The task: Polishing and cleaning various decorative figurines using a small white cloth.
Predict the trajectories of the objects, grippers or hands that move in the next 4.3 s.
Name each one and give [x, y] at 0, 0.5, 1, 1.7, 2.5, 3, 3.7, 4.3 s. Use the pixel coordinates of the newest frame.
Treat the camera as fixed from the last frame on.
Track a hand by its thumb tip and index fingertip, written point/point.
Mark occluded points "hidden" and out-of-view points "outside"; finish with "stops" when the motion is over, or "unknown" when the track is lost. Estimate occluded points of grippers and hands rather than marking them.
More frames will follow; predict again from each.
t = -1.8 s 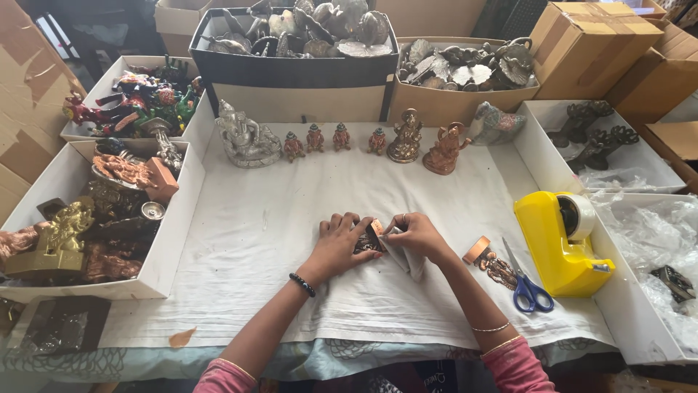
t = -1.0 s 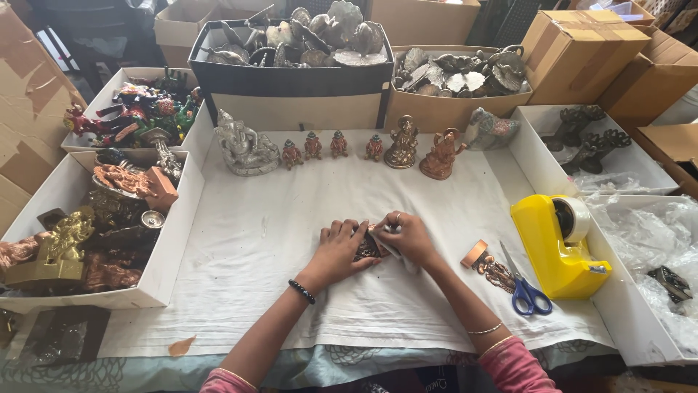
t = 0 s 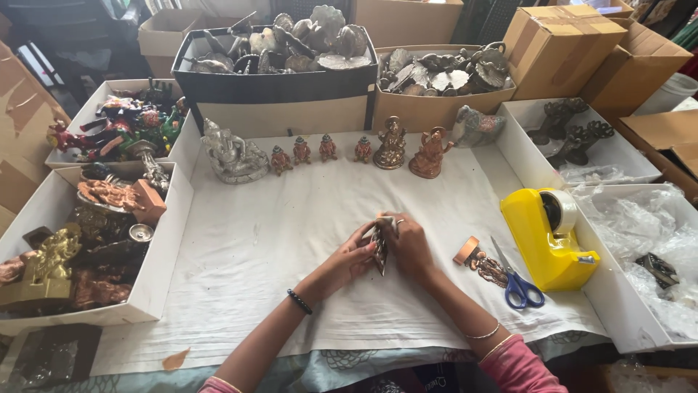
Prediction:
flat copper figurine with rectangular back and rounded base: [377, 245] [356, 228] [360, 231] [358, 228] [360, 230] [362, 234] [366, 225] [367, 231]
small white cloth: [386, 223] [341, 248] [348, 243] [345, 247] [359, 237] [368, 230] [368, 226] [368, 221]
left hand: [375, 257]/[377, 224] [325, 218]/[356, 213] [331, 221]/[363, 220] [327, 219]/[358, 217] [332, 222]/[360, 213] [338, 224]/[366, 218] [340, 228]/[360, 213] [345, 230]/[368, 216]
right hand: [383, 221]/[385, 211] [358, 261]/[347, 251] [360, 256]/[349, 245] [363, 255]/[350, 248] [371, 239]/[365, 232] [371, 242]/[365, 235] [357, 253]/[348, 249] [373, 233]/[365, 225]

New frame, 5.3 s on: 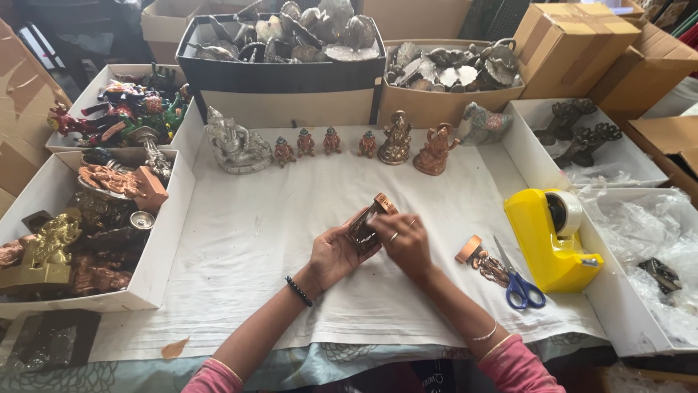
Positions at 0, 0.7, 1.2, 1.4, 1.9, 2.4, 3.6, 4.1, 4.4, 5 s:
flat copper figurine with rectangular back and rounded base: [369, 225] [374, 219] [371, 222] [372, 222] [374, 221] [374, 223] [379, 217] [372, 213] [369, 214] [360, 213]
left hand: [347, 224]/[370, 207] [347, 226]/[369, 207] [351, 229]/[366, 210] [352, 231]/[368, 215] [353, 234]/[368, 216] [353, 232]/[368, 217] [355, 227]/[369, 212] [358, 233]/[365, 212] [359, 235]/[359, 203] [344, 215]/[364, 203]
right hand: [378, 230]/[369, 222] [364, 245]/[355, 234] [386, 223]/[389, 217] [389, 222]/[392, 219] [385, 225]/[391, 221] [382, 226]/[385, 222] [367, 242]/[367, 230] [366, 245]/[364, 240] [365, 248]/[365, 243] [364, 251]/[358, 240]

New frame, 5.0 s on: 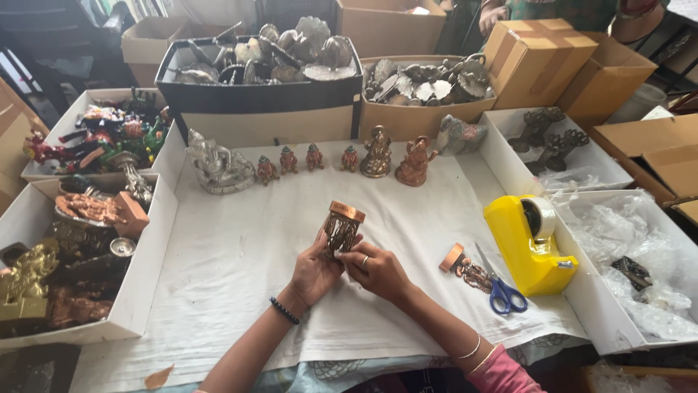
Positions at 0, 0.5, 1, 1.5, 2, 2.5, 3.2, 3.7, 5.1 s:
flat copper figurine with rectangular back and rounded base: [340, 229] [341, 233] [337, 233] [355, 270] [359, 241] [324, 247] [330, 254] [333, 253] [345, 267]
small white cloth: hidden hidden [369, 240] [379, 235] [389, 231] [361, 254] [320, 288] hidden [342, 296]
left hand: [324, 232]/[343, 220] [321, 234]/[336, 219] [319, 231]/[335, 217] [351, 257]/[366, 243] [335, 243]/[352, 232] [312, 230]/[338, 223] [316, 234]/[344, 227] [316, 234]/[346, 227] [334, 242]/[364, 250]
right hand: [346, 267]/[339, 257] [354, 263]/[346, 259] [372, 238]/[366, 230] [363, 234]/[360, 236] [368, 231]/[371, 217] [338, 278]/[323, 269] [335, 298]/[321, 289] [337, 298]/[324, 290] [361, 300]/[352, 299]

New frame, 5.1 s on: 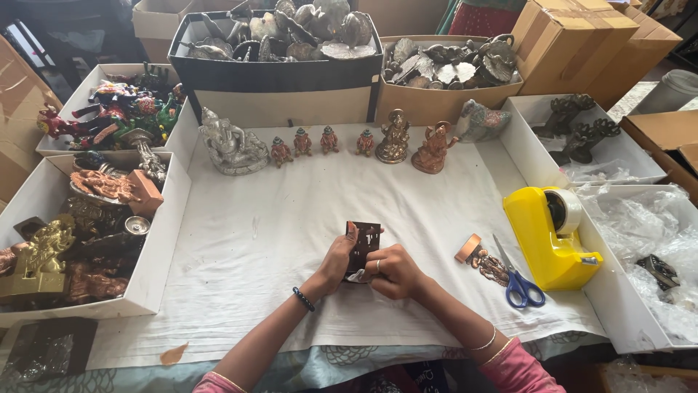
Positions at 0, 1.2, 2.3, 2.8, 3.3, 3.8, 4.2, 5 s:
flat copper figurine with rectangular back and rounded base: [362, 248] [359, 245] [359, 243] [356, 253] [358, 234] [364, 239] [363, 232] [363, 239]
small white cloth: [358, 276] [378, 285] [349, 260] [399, 213] [402, 212] [362, 227] [352, 245] [366, 224]
left hand: [352, 222]/[381, 231] [345, 220]/[377, 232] [329, 227]/[364, 210] [366, 247]/[361, 214] [357, 228]/[360, 214] [341, 217]/[372, 216] [338, 215]/[374, 220] [341, 218]/[373, 223]
right hand: [377, 281]/[368, 280] [379, 274]/[375, 275] [362, 272]/[357, 270] [404, 214]/[408, 194] [405, 212]/[404, 198] [374, 246]/[363, 235] [364, 259]/[360, 254] [375, 244]/[362, 226]

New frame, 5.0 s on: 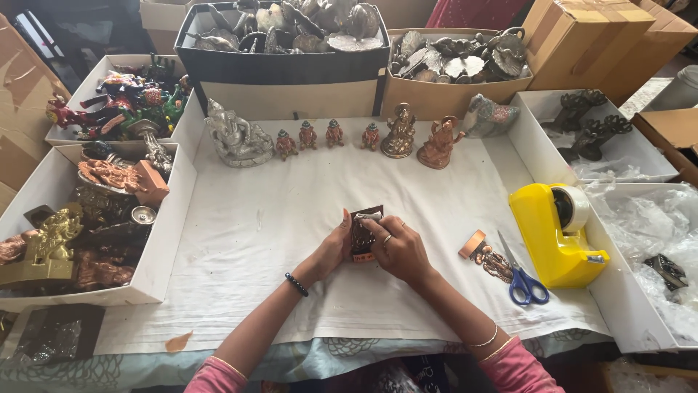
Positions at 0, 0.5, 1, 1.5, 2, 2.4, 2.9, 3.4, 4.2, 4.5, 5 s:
flat copper figurine with rectangular back and rounded base: [365, 234] [365, 236] [370, 238] [371, 238] [372, 236] [372, 236] [373, 239] [370, 234] [370, 220] stops
small white cloth: [369, 219] [375, 220] [372, 229] [377, 234] [388, 219] [385, 220] [372, 224] [377, 217] [354, 237] [361, 240] [373, 243]
left hand: [344, 213]/[376, 218] [345, 212]/[375, 215] [358, 219]/[381, 213] [359, 221]/[384, 216] [352, 215]/[381, 219] [351, 215]/[380, 219] [357, 219]/[383, 227] [354, 216]/[380, 220] [350, 211]/[377, 216] [361, 223]/[373, 211] [358, 222]/[368, 210]
right hand: [377, 240]/[365, 221] [373, 236]/[370, 224] [377, 238]/[376, 228] [378, 240]/[379, 236] [385, 229]/[385, 225] [384, 230]/[383, 223] [381, 230]/[374, 220] [381, 235]/[369, 222] [363, 251]/[354, 242] [368, 245]/[366, 235] [379, 236]/[384, 232]

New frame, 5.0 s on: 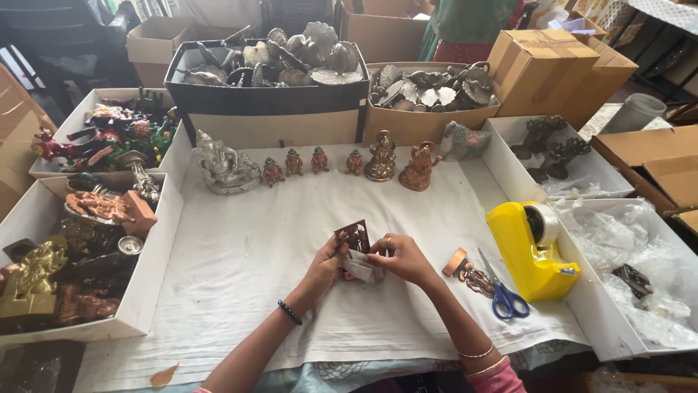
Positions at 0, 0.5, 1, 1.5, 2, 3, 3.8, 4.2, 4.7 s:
flat copper figurine with rectangular back and rounded base: [353, 242] [356, 252] [356, 254] [356, 273] [350, 249] [355, 251] [350, 250] [349, 244] [367, 251]
small white cloth: [361, 265] [385, 234] [385, 218] [364, 246] [416, 215] [366, 244] [364, 247] [366, 242] [386, 232]
left hand: [346, 245]/[355, 233] [346, 246]/[356, 234] [347, 244]/[357, 234] [357, 251]/[358, 233] [342, 240]/[349, 230] [356, 269]/[362, 234] [349, 264]/[355, 237] [353, 259]/[355, 238] [357, 258]/[361, 238]
right hand: [367, 258]/[371, 254] [397, 227]/[401, 231] [397, 223]/[393, 224] [372, 234]/[382, 215] [411, 217]/[407, 216] [364, 252]/[377, 211] [384, 238]/[363, 220] [375, 238]/[368, 242] [389, 229]/[386, 222]

